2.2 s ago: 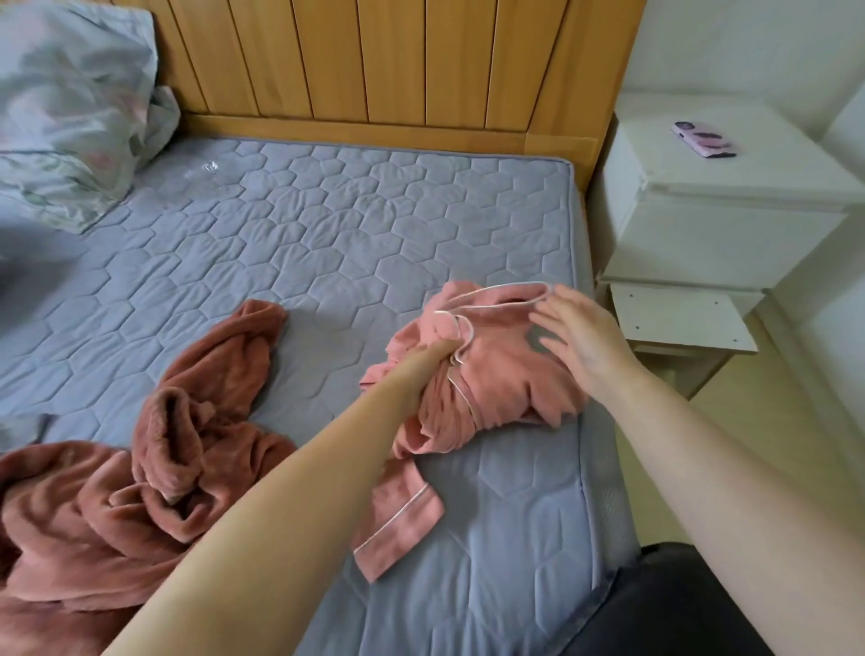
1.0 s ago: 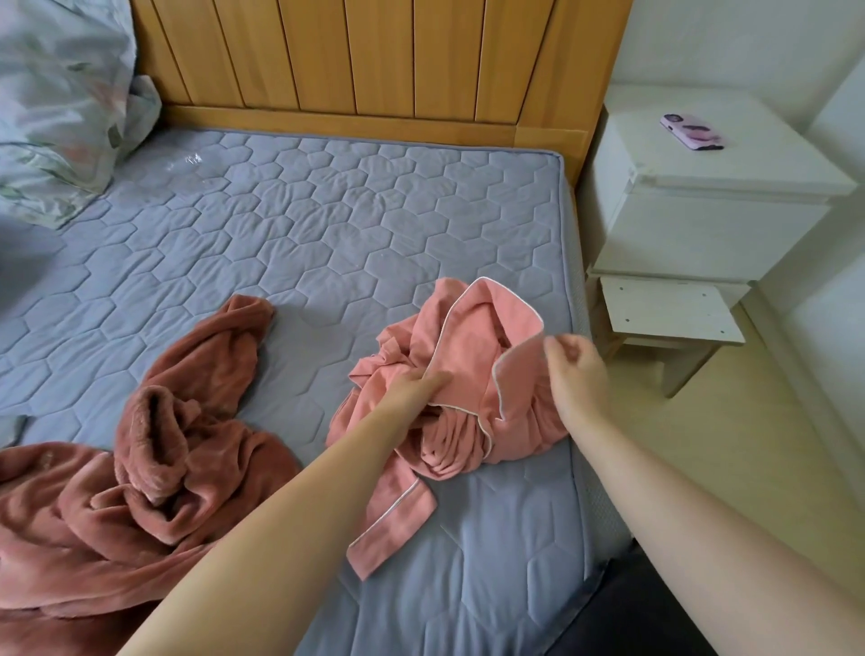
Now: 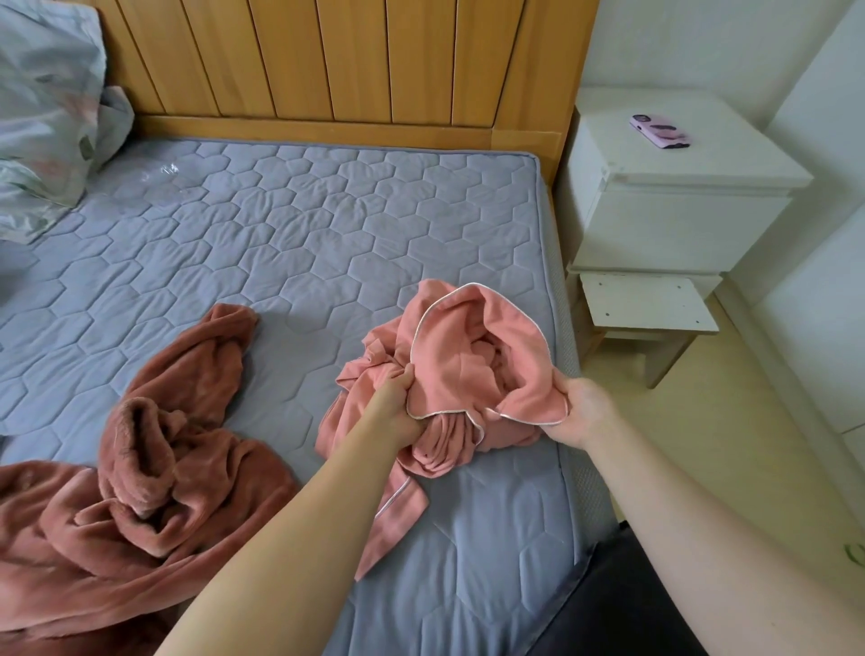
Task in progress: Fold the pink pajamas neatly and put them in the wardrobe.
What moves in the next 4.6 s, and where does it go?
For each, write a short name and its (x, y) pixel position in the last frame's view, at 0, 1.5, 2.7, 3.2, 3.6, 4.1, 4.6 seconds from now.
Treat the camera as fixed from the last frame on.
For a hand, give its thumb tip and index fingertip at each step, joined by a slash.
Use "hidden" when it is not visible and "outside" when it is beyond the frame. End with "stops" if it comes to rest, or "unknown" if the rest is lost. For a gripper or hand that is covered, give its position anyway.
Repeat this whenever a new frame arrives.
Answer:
pink pajama shirt with white piping: (446, 385) (455, 407) (714, 154) outside outside outside outside
left hand: (418, 365)/(437, 363) (419, 341)/(417, 331) outside unknown
right hand: (546, 373)/(526, 363) (522, 339)/(529, 337) outside unknown

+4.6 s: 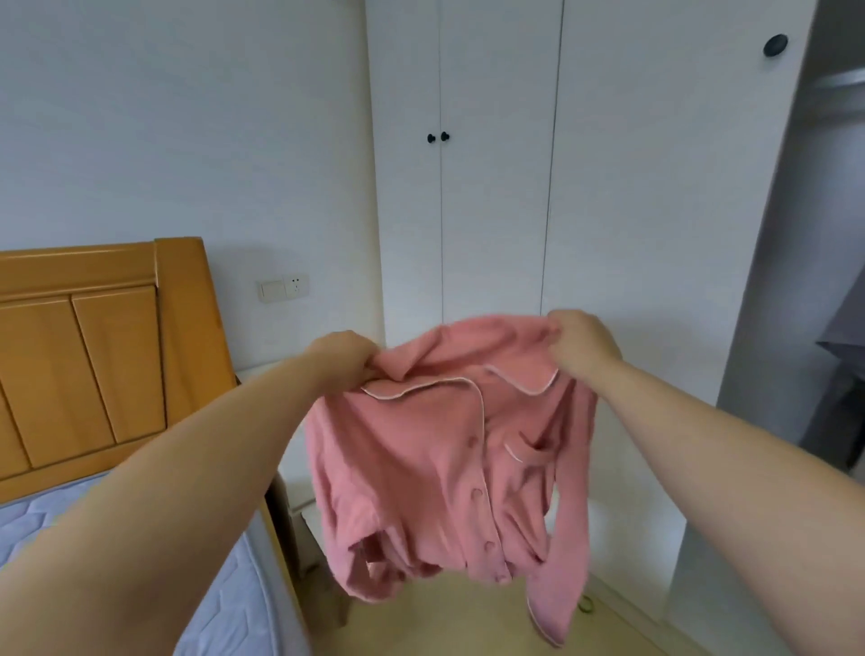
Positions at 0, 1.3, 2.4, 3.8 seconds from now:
pink pajama shirt with white piping: (457, 467) outside outside outside
left hand: (381, 346)/(371, 353) outside (14, 574)/outside outside
right hand: (551, 343)/(542, 347) (185, 68)/(235, 124) (144, 530)/(150, 521) (331, 559)/(339, 538)

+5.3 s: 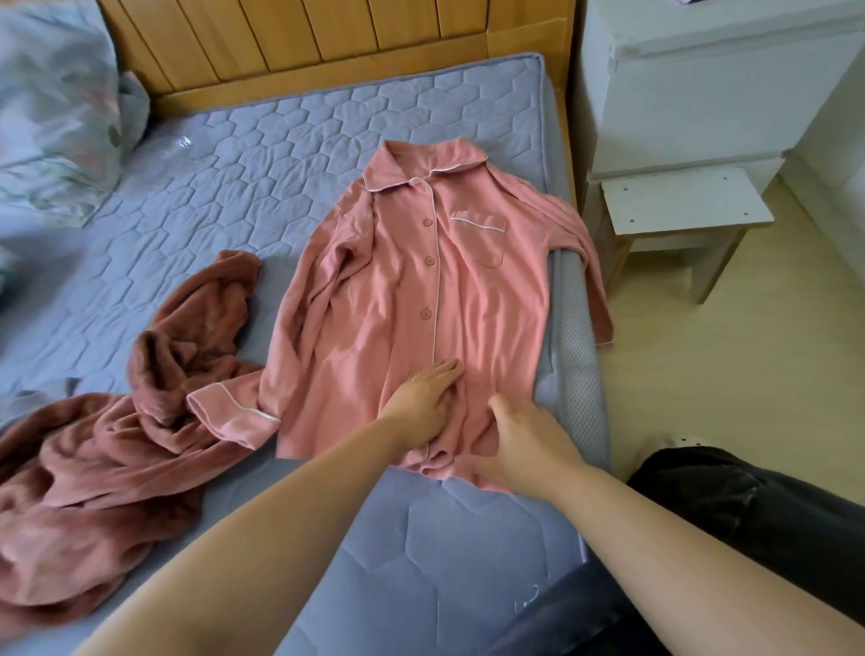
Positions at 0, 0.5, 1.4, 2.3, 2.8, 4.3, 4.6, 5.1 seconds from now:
left hand: (444, 388)/(459, 360) (450, 488)/(468, 412) (430, 463)/(445, 452) (473, 484)/(498, 486) (482, 315)/(479, 288) (503, 312)/(509, 278) (504, 319)/(506, 294) (503, 315)/(504, 294)
right hand: (454, 459)/(493, 429) (515, 474)/(522, 473) (569, 445)/(557, 451) (579, 430)/(596, 442) (568, 354)/(570, 366) (557, 224)/(555, 236) (606, 203)/(615, 203) (529, 266)/(534, 274)

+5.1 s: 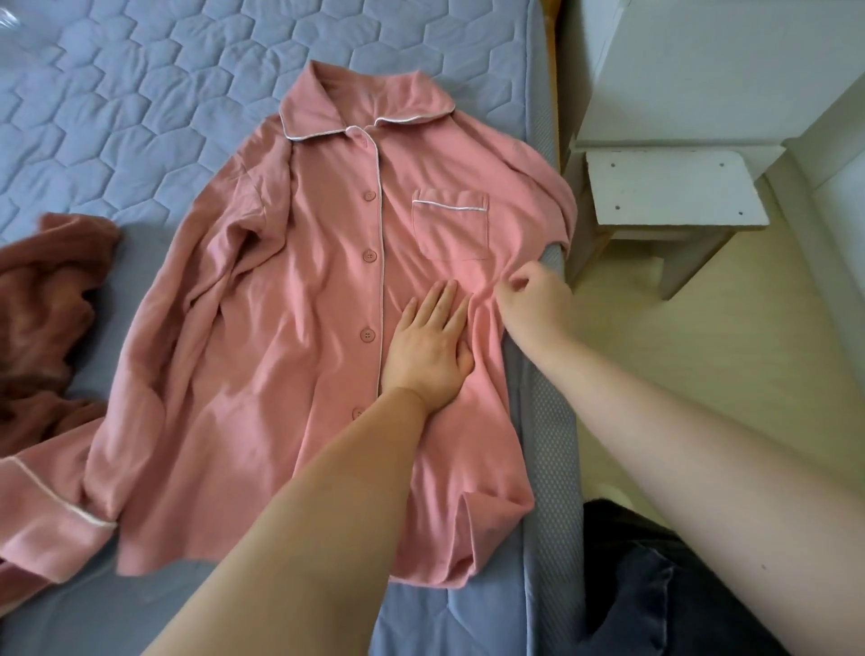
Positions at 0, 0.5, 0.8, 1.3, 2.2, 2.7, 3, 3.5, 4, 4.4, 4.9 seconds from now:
pink pajama shirt with white piping: (345, 335) (353, 354) (339, 382) (331, 406) (316, 415) (297, 401) (266, 378) (307, 365) (303, 372) (306, 376) (303, 388)
rust-red fleece garment: (41, 338) (41, 338) (41, 338) (41, 338) (41, 338) (41, 338) (41, 338) outside outside stops
left hand: (462, 338)/(464, 303) (452, 403)/(455, 353) (436, 585)/(457, 503) (365, 623)/(400, 608) (167, 574)/(189, 578) (27, 382)/(67, 413) outside (175, 500)/(166, 461) (61, 517)/(73, 490) (161, 551)/(155, 478) (136, 521)/(159, 482)
right hand: (501, 276)/(506, 286) (543, 472)/(536, 473) (472, 563)/(482, 532) outside (418, 654)/(425, 634) (283, 520)/(280, 460) (210, 437)/(213, 374) (222, 558)/(271, 462) (223, 580)/(271, 462) (284, 553)/(278, 486) (280, 566)/(279, 540)

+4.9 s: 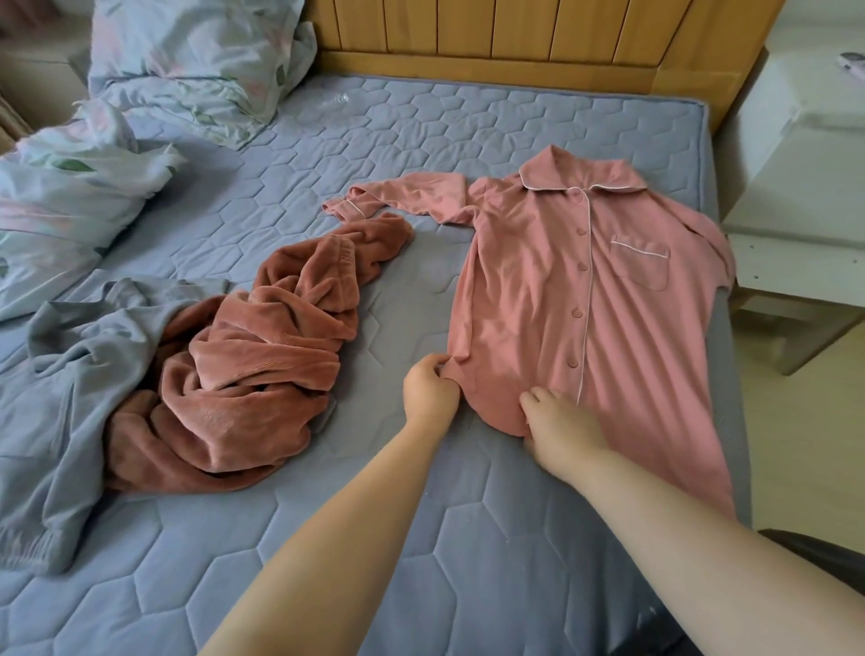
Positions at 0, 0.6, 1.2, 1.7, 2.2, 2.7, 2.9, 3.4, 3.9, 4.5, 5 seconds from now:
pink pajama shirt with white piping: (578, 311) (575, 309) (581, 282) (578, 298) (575, 308) stops
left hand: (445, 375)/(456, 359) (368, 381)/(381, 372) (381, 330)/(393, 338) (364, 368)/(372, 356) (348, 353)/(365, 349) (382, 339)/(383, 335) (348, 336)/(346, 338) (395, 366)/(380, 358) (374, 332)/(382, 330) (332, 321)/(329, 316) (388, 336)/(383, 331)
right hand: (528, 427)/(528, 412) (534, 433)/(533, 415) (578, 356)/(582, 376) (558, 378)/(582, 386) (588, 446)/(565, 424) (603, 444)/(568, 423) (602, 449)/(568, 426) (596, 443)/(569, 437) (594, 443)/(569, 435) (594, 441)/(570, 433) (576, 442)/(579, 438)

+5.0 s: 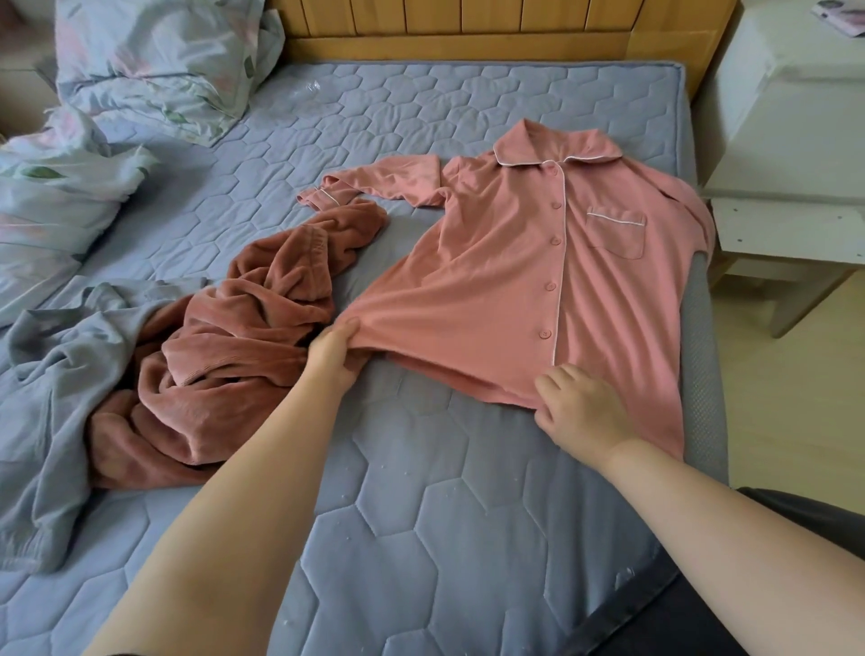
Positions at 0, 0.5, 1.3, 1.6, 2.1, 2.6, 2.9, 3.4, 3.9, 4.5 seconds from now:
pink pajama shirt with white piping: (545, 284) (541, 283) (550, 286) (547, 284) (537, 289) (549, 267) (543, 271) (563, 254) (612, 250) (679, 222)
left hand: (363, 322)/(359, 318) (468, 382)/(467, 334) (532, 389)/(505, 410) (597, 327)/(590, 303) (646, 268)/(607, 254) (675, 238)/(631, 215) (684, 240)/(664, 216) (680, 244)/(656, 228) (721, 267)/(689, 239) (827, 220)/(781, 225)
right hand: (551, 414)/(554, 409) (607, 478)/(575, 418) (644, 402)/(657, 447) (671, 367)/(667, 380) (665, 254)/(652, 243) (689, 184)/(692, 189) (692, 174)/(697, 184) (685, 187)/(673, 204) (727, 244)/(698, 244) (759, 198)/(732, 204)

